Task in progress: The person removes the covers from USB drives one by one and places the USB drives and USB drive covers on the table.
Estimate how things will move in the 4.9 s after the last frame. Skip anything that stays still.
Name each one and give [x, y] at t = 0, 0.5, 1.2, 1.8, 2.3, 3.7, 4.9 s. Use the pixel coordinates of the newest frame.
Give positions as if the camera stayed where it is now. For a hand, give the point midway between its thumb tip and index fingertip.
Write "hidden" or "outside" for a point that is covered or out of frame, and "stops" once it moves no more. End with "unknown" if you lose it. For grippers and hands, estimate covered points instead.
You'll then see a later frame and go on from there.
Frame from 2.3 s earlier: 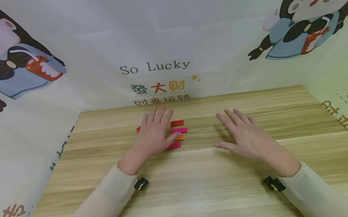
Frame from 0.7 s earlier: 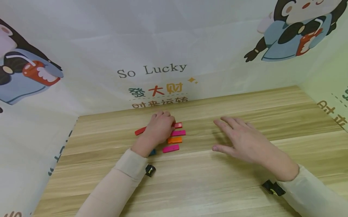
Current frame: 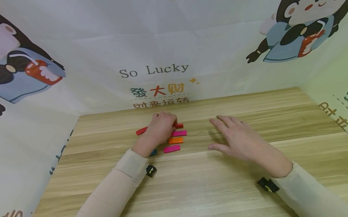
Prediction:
red USB drive: [177, 126] [178, 125] [186, 133] [190, 137] [191, 138] stops
red USB cover: [182, 125] [183, 124] [191, 132] [196, 135] [198, 137] [197, 138] [197, 140]
left hand: [172, 125] [173, 125] [180, 132] [184, 135] [186, 136] [187, 137] [188, 138]
right hand: [203, 130] [200, 127] [192, 129] [189, 133] [189, 135] [189, 138] [189, 139]

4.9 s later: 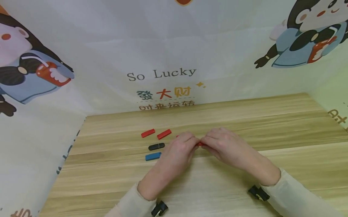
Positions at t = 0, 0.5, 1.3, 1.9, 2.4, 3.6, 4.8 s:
red USB drive: [198, 144] [198, 144] [198, 144] [199, 143] [199, 143] [198, 142] [200, 127]
red USB cover: [203, 144] [203, 144] [202, 144] [203, 143] [203, 143] [207, 141] [220, 143]
left hand: [194, 141] [194, 141] [195, 141] [195, 141] [195, 141] [194, 140] [195, 125]
right hand: [195, 143] [195, 143] [196, 142] [196, 142] [196, 142] [198, 141] [211, 141]

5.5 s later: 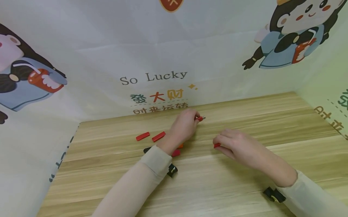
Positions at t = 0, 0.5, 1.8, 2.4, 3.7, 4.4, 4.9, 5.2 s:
red USB cover: [217, 145] [218, 147] [217, 145] [216, 136] [210, 124] stops
left hand: [193, 118] [195, 117] [194, 120] [194, 115] [174, 129] [170, 138] stops
right hand: [208, 144] [208, 146] [209, 144] [209, 136] [204, 122] stops

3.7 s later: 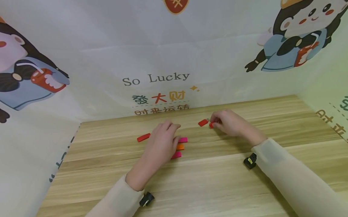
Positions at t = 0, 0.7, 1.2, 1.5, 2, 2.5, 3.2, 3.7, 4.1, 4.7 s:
left hand: [175, 130] [171, 140] [170, 141] [169, 140] [169, 138] [171, 134] [175, 132] [176, 136] stops
right hand: [205, 123] [204, 123] [205, 122] [204, 122] [205, 121] [206, 123] [206, 132] [206, 137] stops

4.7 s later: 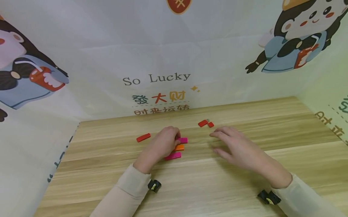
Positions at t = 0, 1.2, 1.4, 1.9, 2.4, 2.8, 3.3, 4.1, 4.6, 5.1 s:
pink USB drive: [181, 140] [182, 138] [183, 138] [187, 142] [190, 147] [192, 148] [192, 149] stops
pink USB cover: [185, 140] [187, 137] [188, 137] [193, 141] [196, 145] [198, 146] [198, 148] stops
left hand: [176, 139] [178, 137] [179, 138] [182, 141] [186, 145] [188, 146] [188, 146] stops
right hand: [205, 140] [202, 136] [200, 136] [194, 136] [191, 141] [191, 145] [191, 146] stops

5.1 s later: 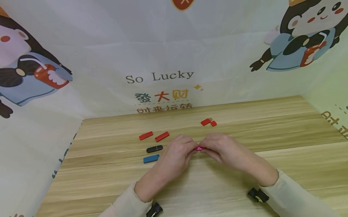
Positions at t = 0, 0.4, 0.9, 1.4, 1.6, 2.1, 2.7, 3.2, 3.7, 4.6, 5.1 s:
pink USB drive: [197, 149] [197, 148] [197, 148] [196, 148] [196, 148] [195, 146] [194, 143] [198, 135] [203, 129] [214, 127] [217, 128]
pink USB cover: [202, 148] [203, 148] [203, 148] [204, 147] [204, 146] [206, 146] [212, 144] [218, 143] [222, 142] [225, 147] [226, 147]
left hand: [193, 145] [194, 146] [193, 145] [193, 145] [193, 145] [192, 145] [191, 142] [194, 134] [197, 129] [207, 126] [210, 126]
right hand: [193, 147] [194, 148] [194, 146] [194, 146] [194, 146] [196, 145] [203, 142] [209, 143] [213, 140] [216, 145] [218, 146]

